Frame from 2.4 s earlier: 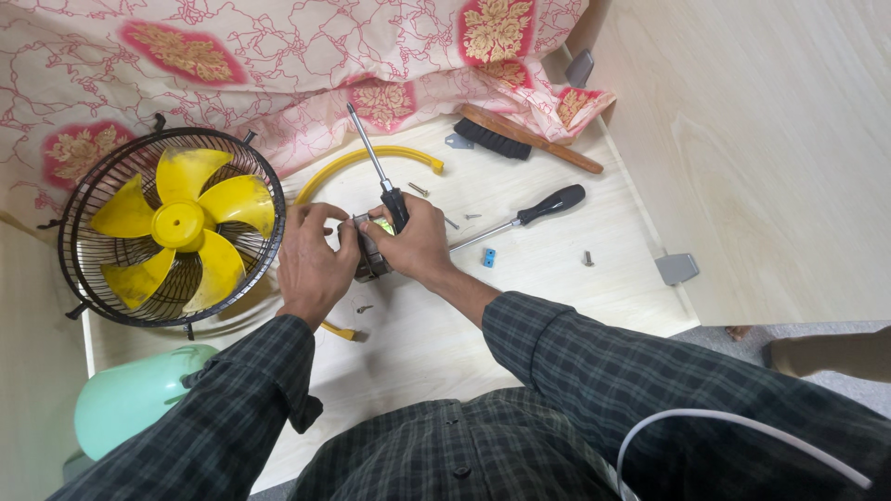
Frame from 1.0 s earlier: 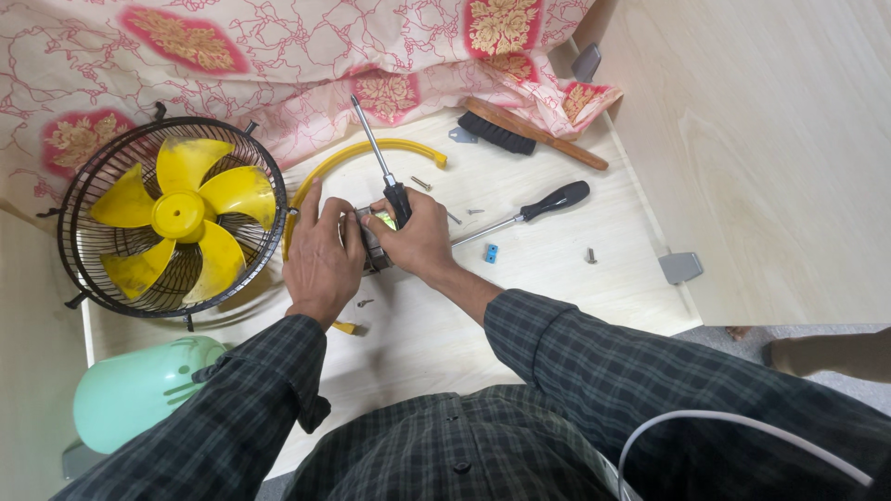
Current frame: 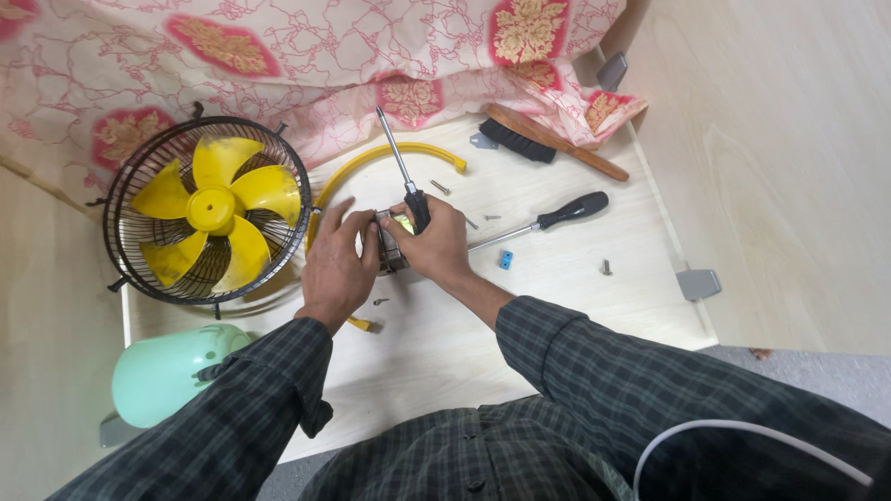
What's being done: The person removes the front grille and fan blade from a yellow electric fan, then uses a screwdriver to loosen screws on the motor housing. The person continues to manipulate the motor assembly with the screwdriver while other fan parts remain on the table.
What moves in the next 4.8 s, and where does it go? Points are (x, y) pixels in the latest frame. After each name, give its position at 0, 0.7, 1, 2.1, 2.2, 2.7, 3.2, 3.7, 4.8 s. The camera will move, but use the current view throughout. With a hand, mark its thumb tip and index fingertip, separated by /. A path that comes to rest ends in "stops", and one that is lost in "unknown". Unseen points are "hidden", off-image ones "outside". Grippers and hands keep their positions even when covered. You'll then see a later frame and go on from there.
black-handled Phillips screwdriver: (412, 191) (399, 182) (407, 176) stops
left hand: (374, 229)/(370, 217) (370, 230)/(362, 210) (373, 227)/(360, 208) (373, 229)/(370, 212) (374, 229)/(370, 212) (366, 213)/(369, 209) stops

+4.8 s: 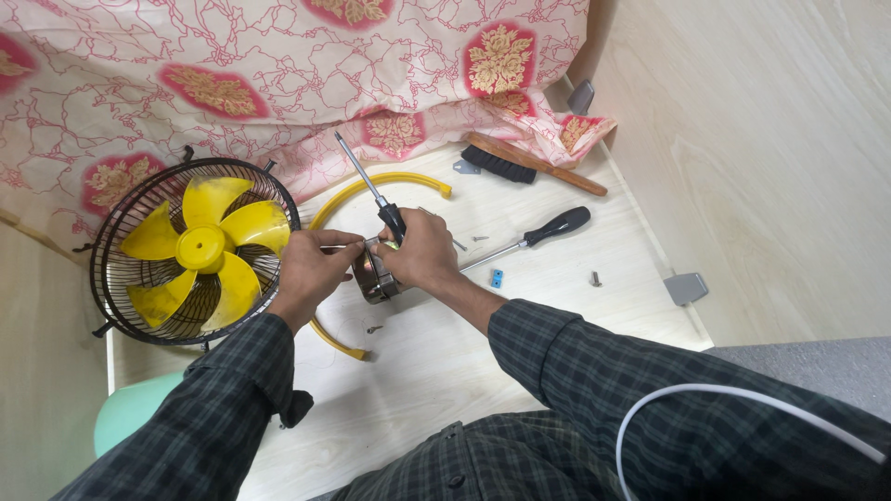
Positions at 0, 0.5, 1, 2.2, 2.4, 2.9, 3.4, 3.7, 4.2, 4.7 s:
black-handled Phillips screwdriver: (384, 205) (376, 215) (370, 225) (360, 232) (357, 241) (356, 247) (359, 250) (391, 212) (459, 202) (453, 233)
left hand: (357, 247)/(357, 241) (356, 244)/(353, 240) (357, 243)/(357, 240) (354, 247)/(353, 243) (351, 250)/(351, 243) (347, 257)/(349, 246) (351, 259)/(345, 255) (353, 260)/(352, 258) (353, 256)/(357, 243) (367, 259)/(371, 244)
right hand: (373, 249)/(390, 241) (373, 247)/(391, 249) (371, 247)/(385, 247) (374, 256)/(378, 247) (376, 262)/(376, 249) (376, 265)/(373, 251) (372, 268)/(373, 259) (382, 254)/(393, 249) (482, 219)/(469, 217) (484, 244)/(464, 229)

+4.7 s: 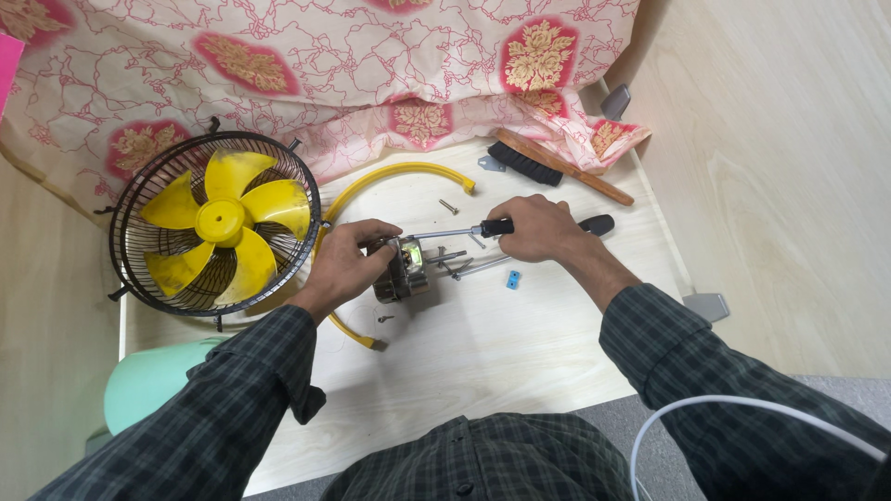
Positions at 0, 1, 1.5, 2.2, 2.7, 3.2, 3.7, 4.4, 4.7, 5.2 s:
black-handled Phillips screwdriver: (480, 230) (475, 221) (470, 222) (476, 222) (403, 222) stops
left hand: (393, 248)/(398, 233) (386, 248)/(386, 233) (377, 250)/(380, 247) (378, 248)/(382, 246) (378, 248)/(377, 248) (382, 252)/(380, 247) (381, 251)/(380, 247) (384, 252)/(379, 243) (382, 257)/(381, 254) (380, 254)/(374, 253)
right hand: (512, 243)/(491, 226) (503, 233)/(482, 218) (499, 233)/(489, 216) (506, 230)/(491, 213) (394, 242)/(408, 246) (398, 245)/(412, 240) (398, 249)/(407, 249) stops

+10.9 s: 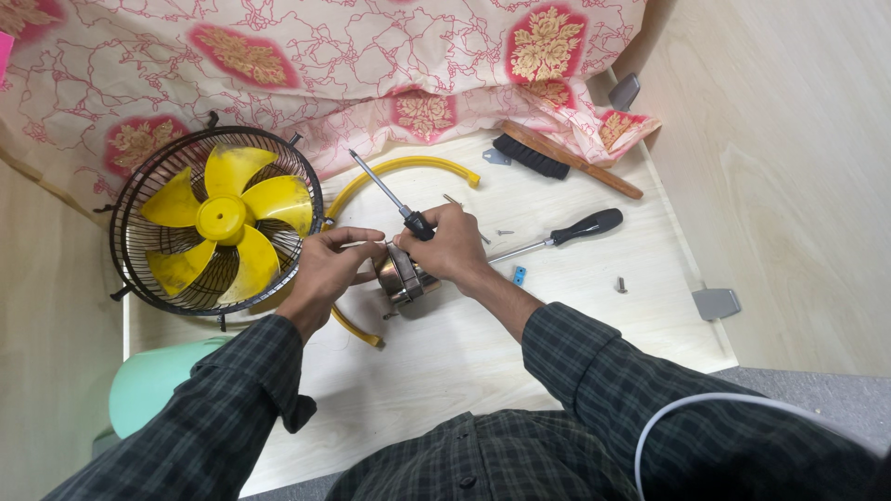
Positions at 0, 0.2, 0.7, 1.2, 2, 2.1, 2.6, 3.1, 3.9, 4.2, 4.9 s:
black-handled Phillips screwdriver: (408, 214) (408, 214) (466, 183) (491, 223) (488, 229) (488, 231) (489, 236) (482, 226) (461, 222) (435, 227) (430, 248)
left hand: (377, 247)/(381, 245) (380, 246)/(384, 244) (381, 246)/(383, 240) (409, 256)/(405, 236) (411, 263)/(411, 242) (411, 265)/(412, 243) (411, 266)/(414, 244) (385, 262)/(388, 240) (381, 257)/(387, 247) (386, 258)/(390, 254) (390, 252)/(392, 255)
right hand: (398, 238)/(409, 245) (398, 238)/(409, 243) (460, 209)/(464, 197) (508, 233)/(495, 220) (508, 235)/(492, 227) (509, 237)/(493, 227) (504, 257)/(503, 235) (504, 239)/(490, 219) (443, 245)/(450, 246) (411, 249)/(421, 250) (405, 263)/(413, 250)

